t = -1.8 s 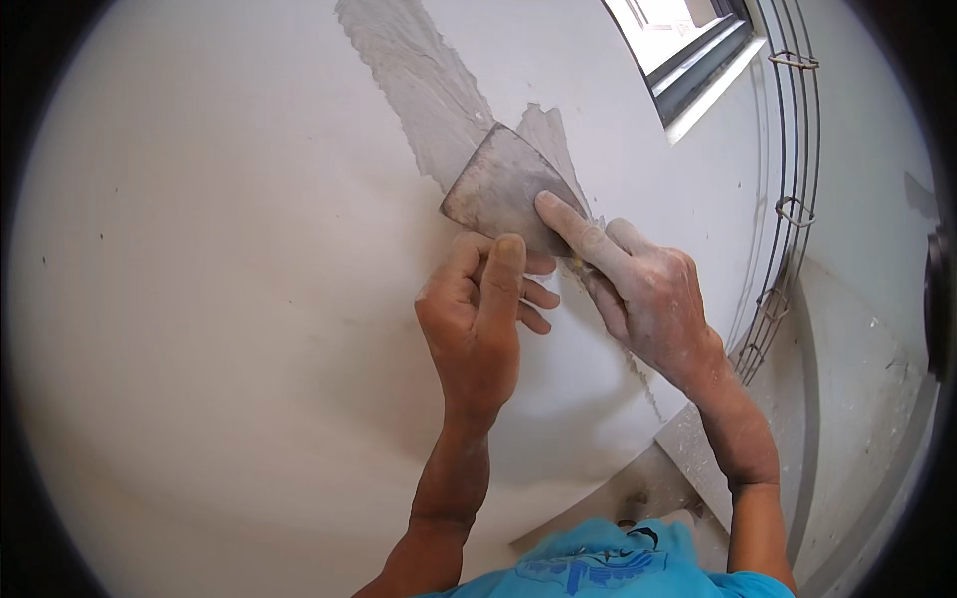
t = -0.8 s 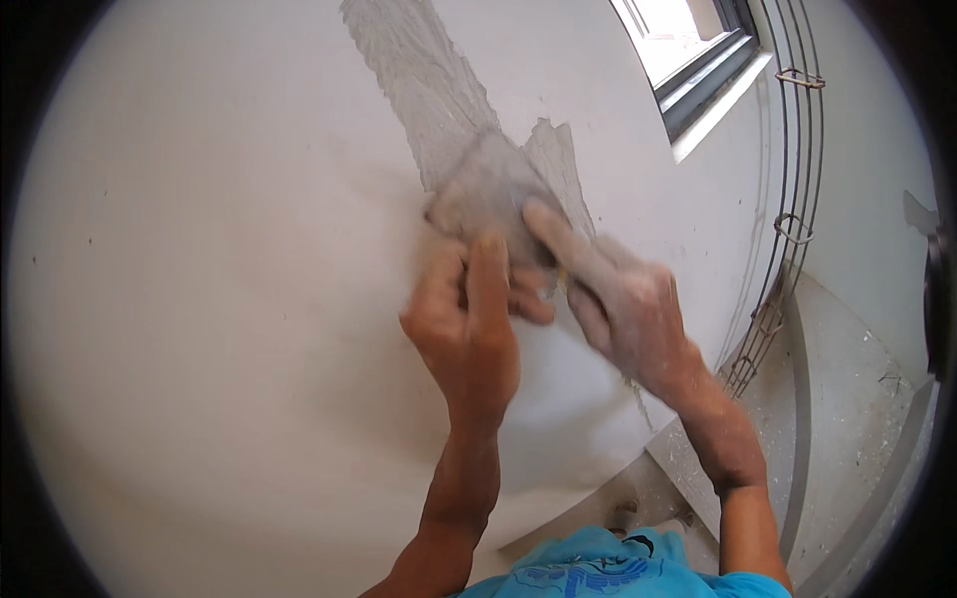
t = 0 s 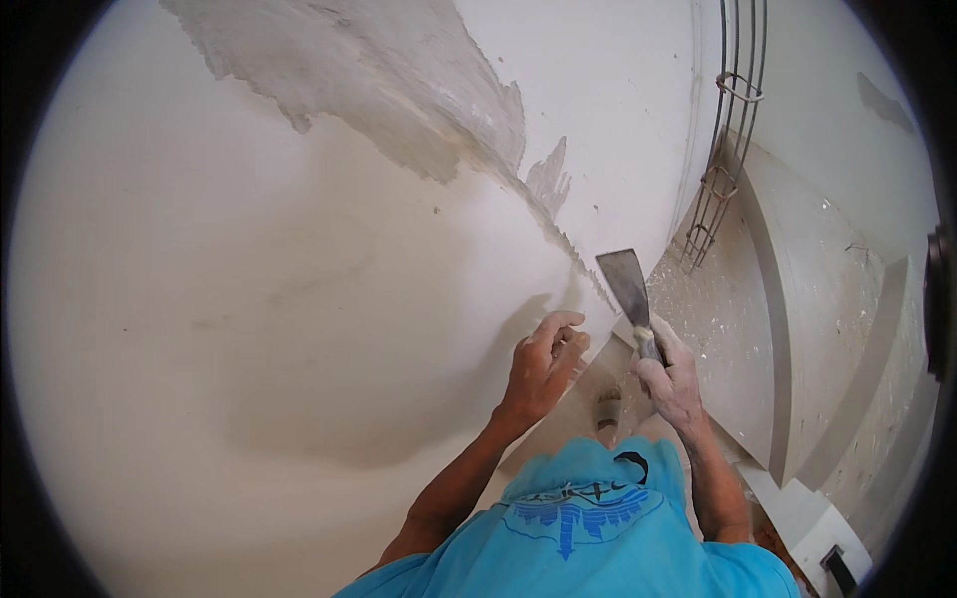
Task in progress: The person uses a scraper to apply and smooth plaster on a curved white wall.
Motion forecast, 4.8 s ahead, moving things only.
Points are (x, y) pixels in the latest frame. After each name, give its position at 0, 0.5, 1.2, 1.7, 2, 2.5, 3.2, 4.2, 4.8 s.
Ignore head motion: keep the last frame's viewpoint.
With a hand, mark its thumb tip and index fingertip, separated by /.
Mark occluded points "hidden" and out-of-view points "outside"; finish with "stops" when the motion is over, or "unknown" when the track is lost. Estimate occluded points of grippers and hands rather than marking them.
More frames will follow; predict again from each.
metal putty scraper: (634, 305) (540, 254) (532, 249) (531, 251) (533, 246) (535, 242) (537, 253) (539, 192) (545, 244)
left hand: (580, 335)/(581, 331) (515, 288)/(520, 269) (510, 259)/(514, 290) (507, 263)/(515, 293) (509, 258)/(519, 283) (519, 264)/(527, 273) (519, 273)/(533, 288) (516, 233)/(529, 243) (538, 260)/(547, 273)
right hand: (645, 370)/(634, 321) (569, 315)/(553, 255) (560, 307)/(543, 255) (562, 315)/(541, 261) (560, 305)/(538, 254) (562, 295)/(545, 244) (564, 306)/(544, 260) (547, 267)/(542, 209) (575, 296)/(551, 248)

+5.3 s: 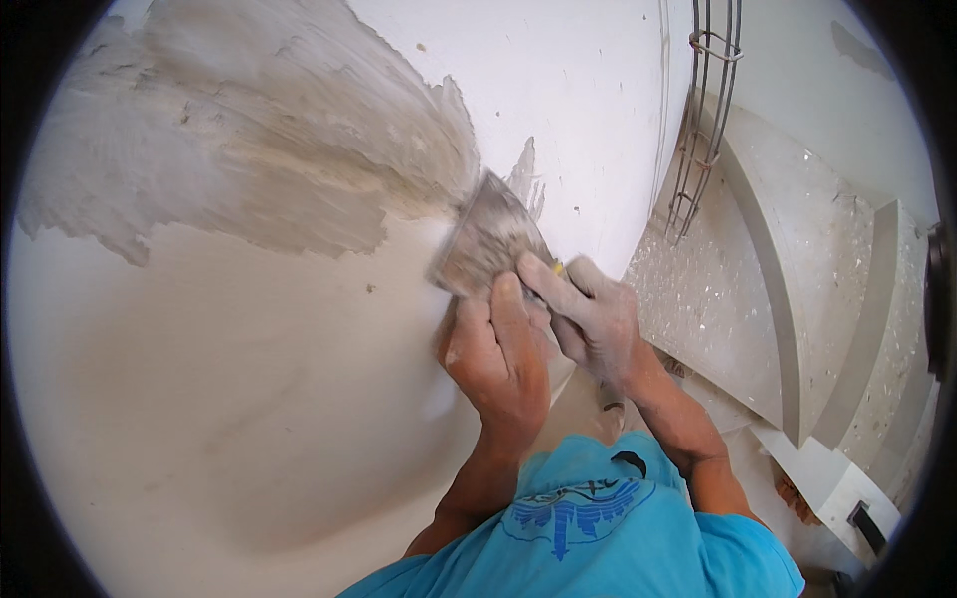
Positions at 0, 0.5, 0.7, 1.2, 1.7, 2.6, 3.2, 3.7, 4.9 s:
metal putty scraper: (507, 250) (524, 277) (526, 278) (518, 273) (514, 270) (502, 265) (506, 285) stops
left hand: (495, 280)/(515, 302) (507, 303)/(523, 293) (509, 305)/(527, 296) (499, 289)/(520, 296) (499, 294)/(521, 303) (481, 286)/(509, 293) (495, 317)/(515, 326) (499, 319)/(518, 324) (498, 308)/(519, 327)
right hand: (550, 298)/(514, 253) (576, 320)/(534, 281) (584, 314)/(536, 282) (572, 308)/(525, 272) (563, 312)/(523, 273) (556, 299)/(505, 264) (550, 332)/(516, 288) (552, 329)/(516, 289) (552, 325)/(517, 281)

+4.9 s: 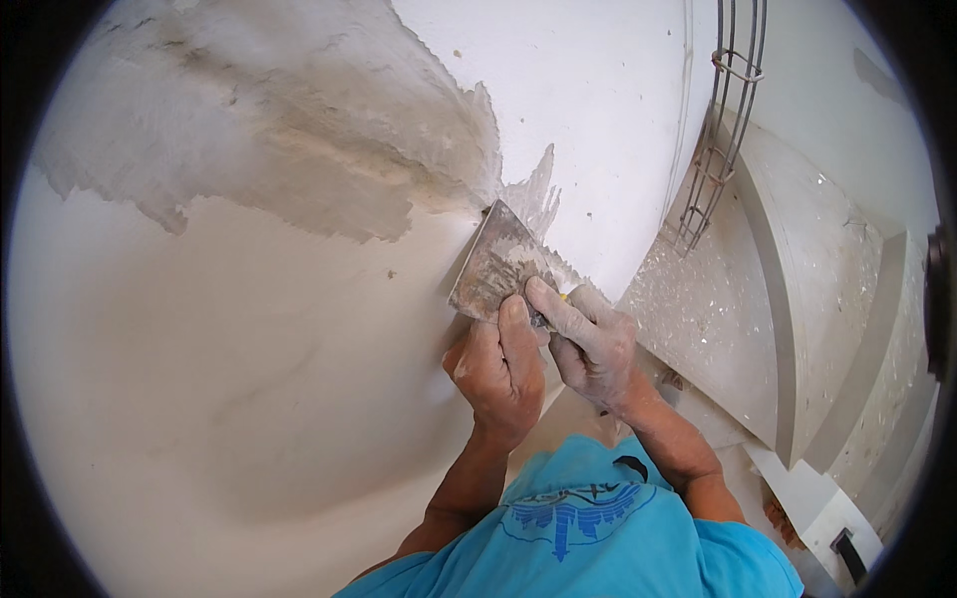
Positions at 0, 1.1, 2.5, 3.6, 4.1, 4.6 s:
metal putty scraper: (519, 280) (483, 174) (513, 249) (519, 244) (522, 233) (513, 195)
left hand: (506, 302)/(524, 323) (494, 230)/(506, 257) (515, 266)/(517, 288) (334, 517)/(273, 497) (316, 491)/(293, 472) (323, 490)/(306, 469)
right hand: (556, 324)/(525, 279) (541, 258)/(508, 194) (547, 309)/(525, 251) (559, 302)/(525, 243) (559, 289)/(527, 227) (563, 270)/(528, 194)

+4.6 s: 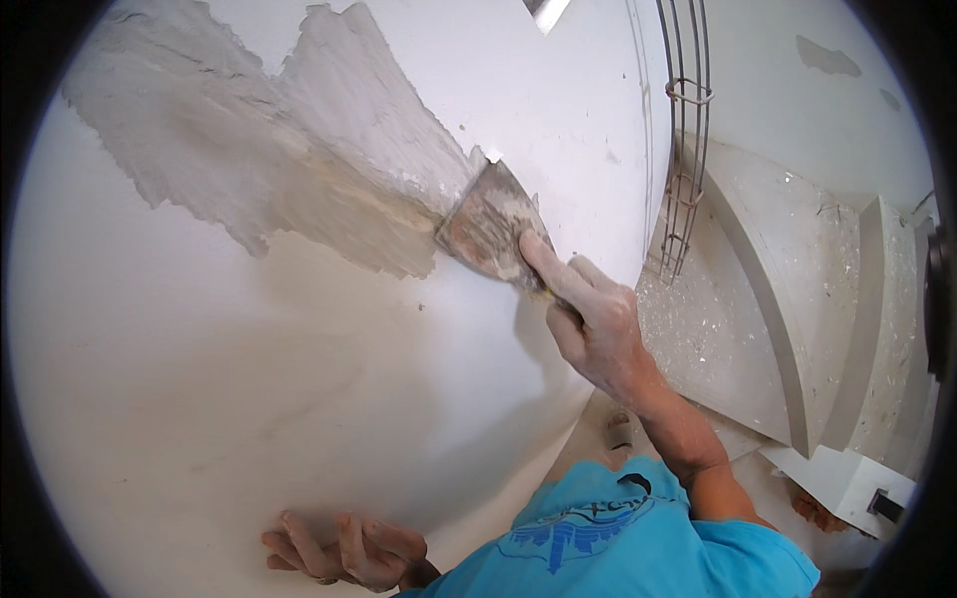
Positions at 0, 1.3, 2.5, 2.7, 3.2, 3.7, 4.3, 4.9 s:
metal putty scraper: (510, 242) (504, 252) (514, 223) (519, 247) (497, 178) (500, 216) (509, 261) (481, 172)
right hand: (559, 304)/(523, 239) (558, 316)/(523, 245) (561, 291)/(529, 212) (562, 298)/(529, 222) (548, 256)/(519, 169) (554, 285)/(517, 204) (549, 310)/(520, 237) (538, 259)/(502, 169)

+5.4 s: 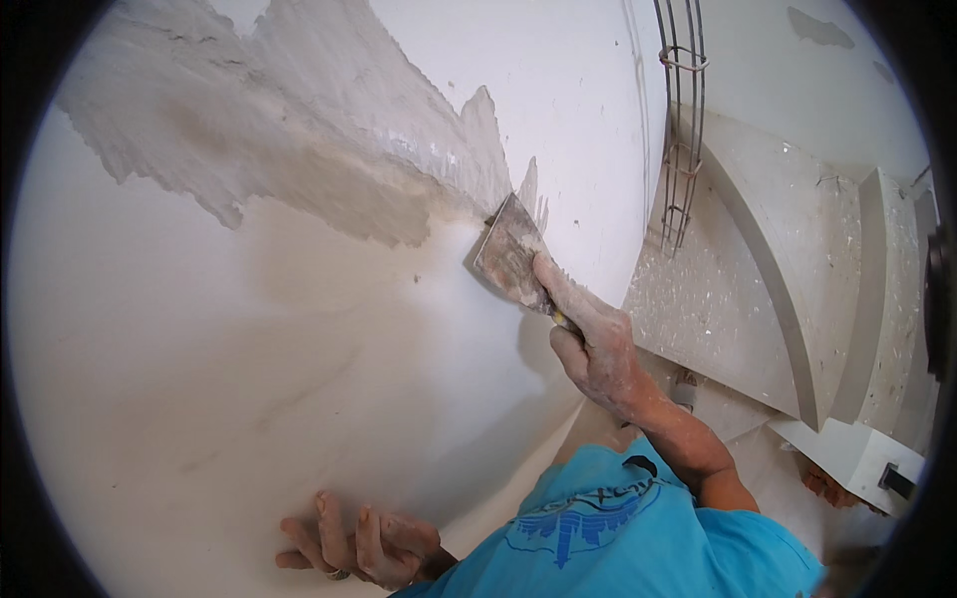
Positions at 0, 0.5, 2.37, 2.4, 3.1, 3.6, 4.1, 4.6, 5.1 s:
metal putty scraper: (526, 272) (525, 271) (487, 132) (495, 154) (520, 238) (520, 238) (525, 240) (525, 220) (522, 226)
right hand: (567, 327)/(541, 256) (557, 324)/(533, 255) (534, 203)/(508, 107) (542, 226)/(516, 134) (555, 306)/(533, 226) (556, 291)/(532, 218) (557, 286)/(536, 210) (566, 284)/(542, 201) (561, 291)/(542, 208)

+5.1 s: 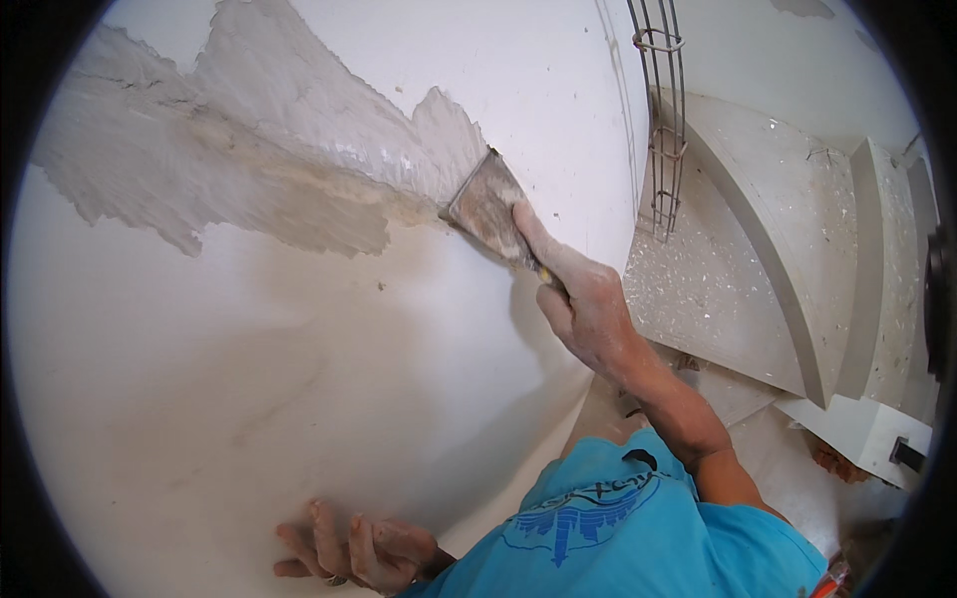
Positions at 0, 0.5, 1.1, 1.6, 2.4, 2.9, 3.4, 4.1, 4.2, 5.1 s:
metal putty scraper: (505, 226) (514, 220) (515, 237) (510, 202) (501, 208) (493, 174) (489, 194) (490, 202) (479, 168) (486, 216)
right hand: (550, 288)/(524, 206) (553, 276)/(521, 202) (556, 268)/(523, 196) (558, 251)/(518, 182) (544, 251)/(507, 179) (542, 227)/(498, 154) (542, 234)/(496, 162) (538, 236)/(492, 165) (529, 216)/(485, 137) (548, 258)/(487, 192)

